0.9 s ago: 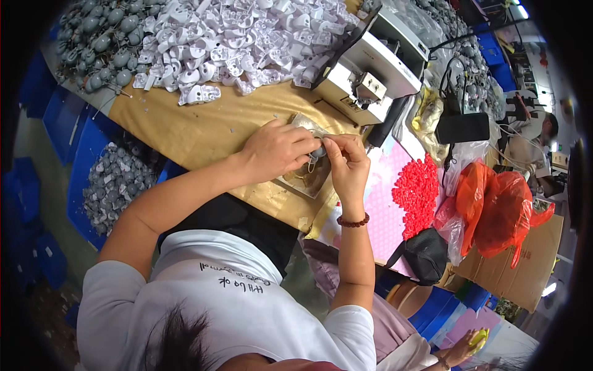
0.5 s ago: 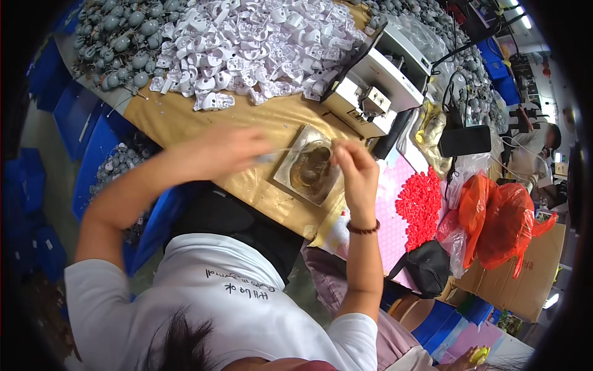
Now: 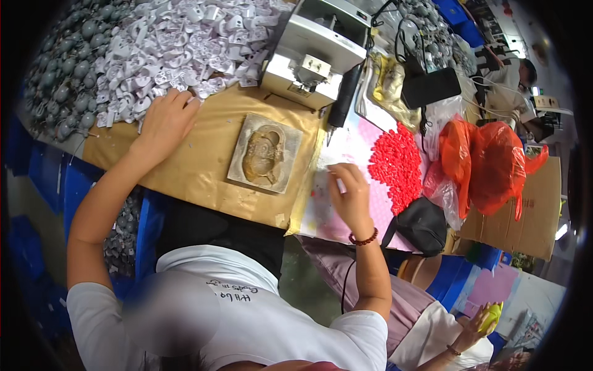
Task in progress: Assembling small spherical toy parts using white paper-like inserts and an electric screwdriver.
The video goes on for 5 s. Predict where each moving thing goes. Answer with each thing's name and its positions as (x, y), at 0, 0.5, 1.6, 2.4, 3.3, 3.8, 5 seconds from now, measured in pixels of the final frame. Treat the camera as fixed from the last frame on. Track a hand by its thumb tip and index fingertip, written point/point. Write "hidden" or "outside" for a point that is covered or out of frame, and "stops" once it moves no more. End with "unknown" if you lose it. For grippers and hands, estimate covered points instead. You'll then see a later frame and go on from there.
grey spherical toy part with string: hidden hidden hidden hidden hidden (234, 81) (259, 88)
grey spherical toy part with string: hidden hidden hidden hidden (223, 116) (235, 114) (269, 109)
left hand: (191, 120)/(196, 106) (251, 154)/(259, 145) (80, 72)/(78, 62) (62, 89)/(60, 76) (253, 59)/(250, 57) (231, 94)/(241, 72) (274, 124)/(273, 104)
right hand: (332, 179)/(330, 170) (370, 162)/(369, 156) (286, 155)/(288, 138) (340, 161)/(340, 149) (271, 79)/(280, 54) (283, 68)/(287, 47) (295, 63)/(293, 47)

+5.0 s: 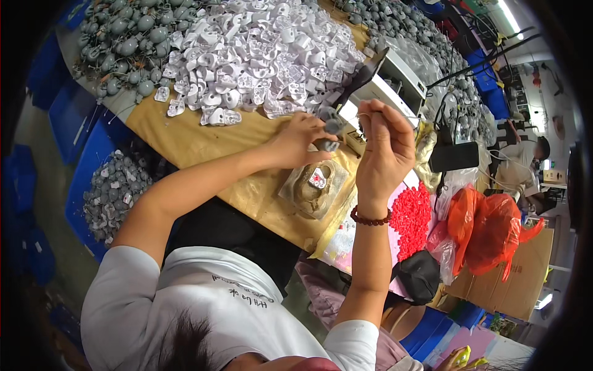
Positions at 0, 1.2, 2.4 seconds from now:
grey spherical toy part with string: (334, 126) (367, 120) (295, 185)
grey spherical toy part with string: (326, 144) (296, 135) (266, 141)
grey spherical toy part with string: (325, 114) (329, 131) (306, 109)
left hand: (330, 159)/(333, 141) (332, 114)/(331, 126) (307, 197)/(307, 178)
right hand: (378, 121)/(381, 109) (388, 137)/(395, 130) (328, 189)/(325, 176)

